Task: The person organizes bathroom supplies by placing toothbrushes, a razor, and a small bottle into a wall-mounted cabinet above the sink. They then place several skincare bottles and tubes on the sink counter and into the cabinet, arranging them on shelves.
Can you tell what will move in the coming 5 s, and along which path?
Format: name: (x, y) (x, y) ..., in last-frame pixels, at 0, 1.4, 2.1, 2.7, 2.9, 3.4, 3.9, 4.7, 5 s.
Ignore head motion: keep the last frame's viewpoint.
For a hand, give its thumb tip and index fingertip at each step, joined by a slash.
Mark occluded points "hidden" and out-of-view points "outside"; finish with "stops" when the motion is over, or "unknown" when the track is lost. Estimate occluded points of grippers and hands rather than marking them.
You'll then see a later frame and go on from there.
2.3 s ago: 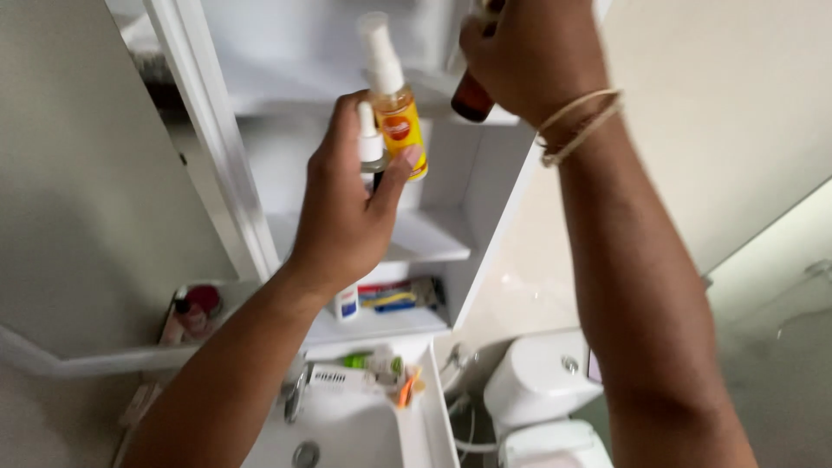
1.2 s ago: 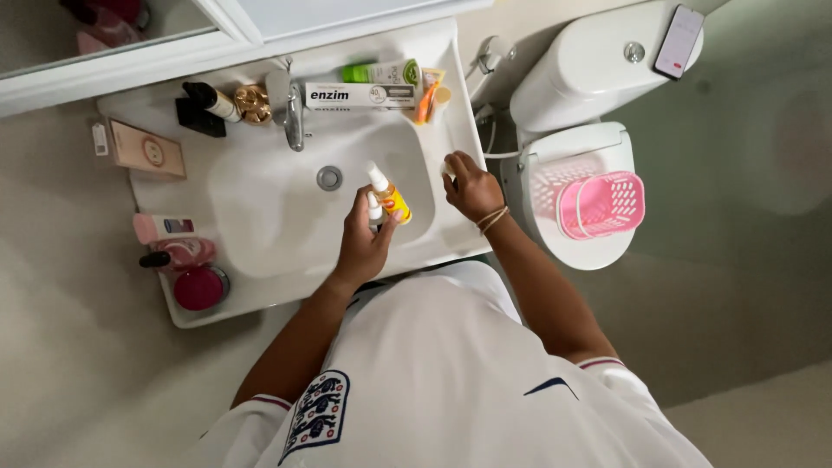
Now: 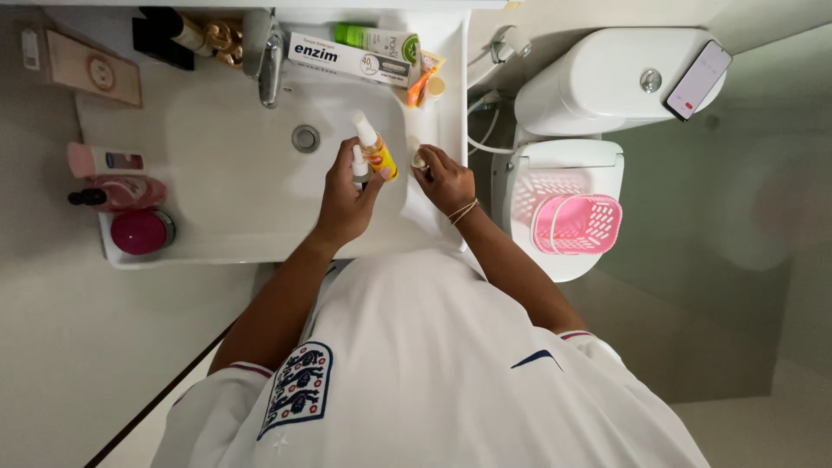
yellow spray bottle with white cap: (376, 151) (375, 150) (390, 160) (425, 135) (453, 128) (468, 129) (473, 122) (478, 97) (481, 48)
clear dropper bottle with white cap: (360, 169) (360, 167) (373, 174) (394, 146) (379, 126) (402, 121) (416, 125) (423, 120) (423, 120)
dark brown dropper bottle with cream cap: (421, 164) (433, 171) (432, 180) stops
left hand: (385, 167)/(373, 144) (385, 165)/(374, 142) (395, 173)/(386, 154) (415, 147)/(407, 129) (382, 112)/(387, 113) (415, 121)/(415, 106) (424, 130)/(431, 111) (413, 124)/(408, 102) (463, 91)/(454, 44)
right hand: (415, 167)/(420, 154) (417, 168)/(432, 142) (401, 198)/(445, 147) (417, 147)/(433, 127) (448, 132)/(462, 119) (460, 135)/(475, 122) (462, 130)/(480, 115) (471, 108)/(485, 91) (474, 66)/(490, 27)

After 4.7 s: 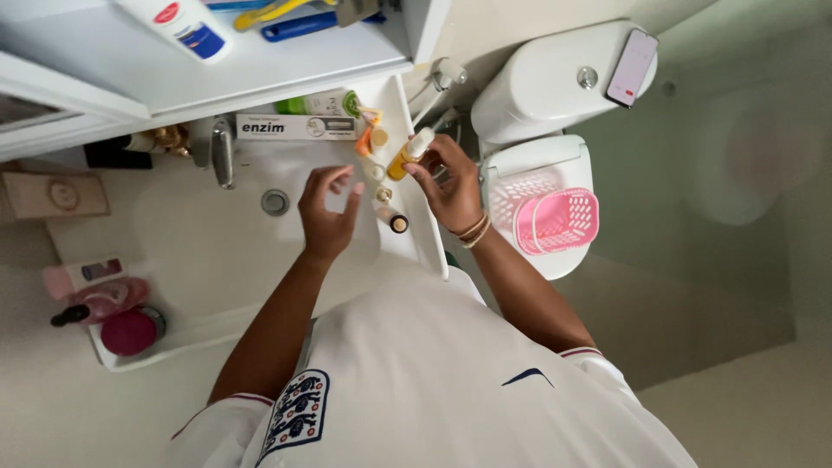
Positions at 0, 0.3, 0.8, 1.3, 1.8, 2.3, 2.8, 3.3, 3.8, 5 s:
yellow spray bottle with white cap: (410, 155) (386, 134) outside outside outside outside stops
dark brown dropper bottle with cream cap: (398, 224) (398, 224) (398, 224) (398, 224) (398, 224) (398, 224) (398, 224) (400, 222) (397, 230) (347, 185)
left hand: (361, 185)/(350, 168) (382, 168)/(362, 133) outside outside outside (361, 42)/(348, 56) (363, 229)/(359, 228) (360, 248)/(359, 250) (362, 240)/(370, 230) (365, 228)/(332, 194)
right hand: (406, 165)/(416, 146) (382, 151)/(388, 115) outside outside outside (404, 55)/outside (425, 177)/(426, 158) (405, 244)/(399, 214) (400, 243)/(396, 217) (355, 189)/(327, 141)

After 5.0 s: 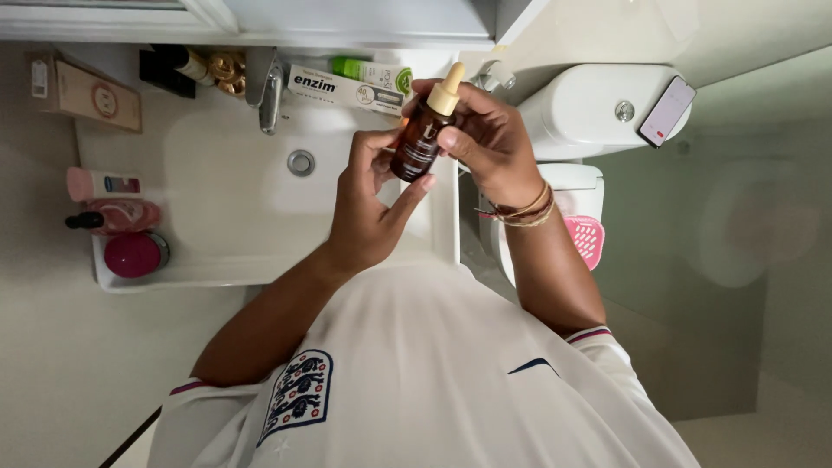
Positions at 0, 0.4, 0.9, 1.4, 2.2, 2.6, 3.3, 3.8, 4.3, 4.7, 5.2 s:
dark brown dropper bottle with cream cap: (424, 133) (452, 95) outside outside outside outside outside stops
left hand: (429, 178)/(403, 140) (438, 136)/(426, 103) outside outside outside outside outside (385, 158)/(380, 145) (375, 198)/(372, 188) (385, 206)/(386, 193) (402, 190)/(408, 167)
right hand: (441, 133)/(418, 85) (474, 96)/(442, 21) outside outside outside outside outside (467, 116)/(469, 107) (414, 189)/(425, 170) (416, 187)/(422, 172) (429, 183)/(433, 160)

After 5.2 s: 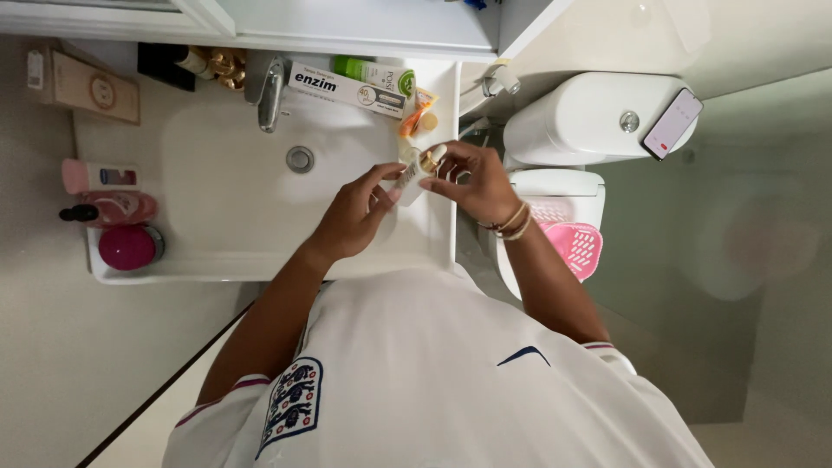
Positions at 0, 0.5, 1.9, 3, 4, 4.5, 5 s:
pale dropper bottle with gold collar: (417, 174) (404, 139) outside outside outside hidden hidden
left hand: (395, 193)/(402, 169) (408, 167)/(385, 137) outside outside outside outside outside
right hand: (424, 186)/(429, 162) (404, 155)/(416, 116) outside unknown

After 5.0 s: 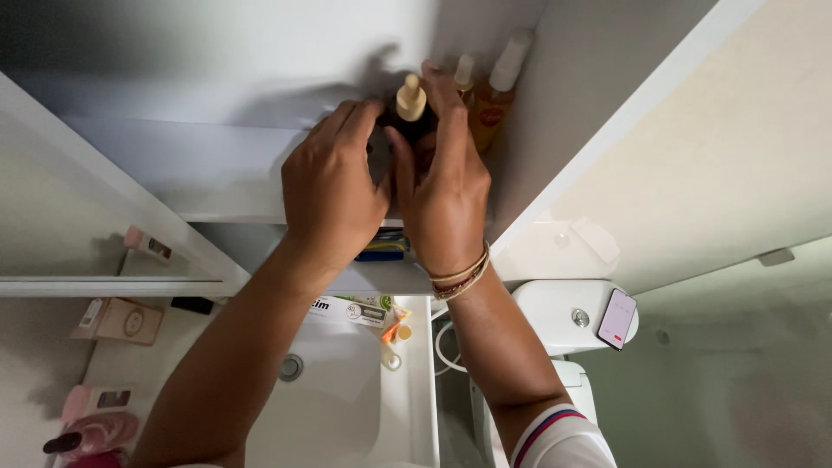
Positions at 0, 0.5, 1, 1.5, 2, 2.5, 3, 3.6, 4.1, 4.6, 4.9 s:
clear dropper bottle with white cap: (391, 359) (391, 359) (391, 359) (391, 359) (391, 359) (390, 370) (357, 399) (303, 266) (355, 134) (361, 128) (362, 127)
left hand: (382, 145)/(383, 119) (417, 149)/(390, 126) (411, 171)/(373, 137) (353, 375)/(352, 370) (323, 399)/(321, 394) (337, 411)/(333, 398) (372, 403)/(371, 369) (350, 255)/(314, 227) (373, 149)/(345, 123) (373, 150)/(341, 111) (357, 147)/(347, 109)
right hand: (400, 125)/(432, 78) (396, 376)/(399, 341) (442, 352)/(444, 347) (429, 335)/(433, 338) (394, 373)/(399, 355) (391, 378)/(397, 359) (375, 401)/(375, 365) (401, 280)/(422, 249) (390, 202)/(399, 193) stops

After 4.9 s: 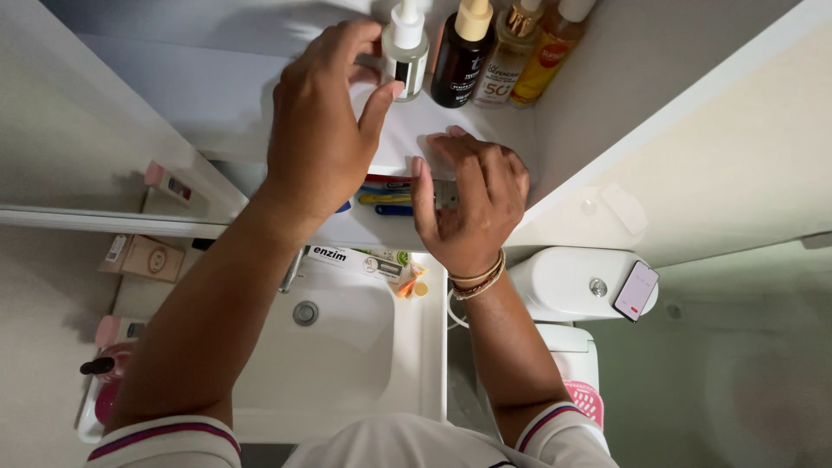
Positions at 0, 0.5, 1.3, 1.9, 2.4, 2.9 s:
left hand: (391, 88)/(384, 40) (412, 97)/(390, 43) (376, 124)/(334, 103) (350, 364)/(352, 354) (350, 384)/(352, 376) (338, 396)/(339, 384)
right hand: (424, 159)/(434, 145) (423, 162)/(432, 144) (415, 175)/(438, 154) (443, 278)/(446, 275) (420, 272)/(418, 267) (386, 249)/(385, 240)

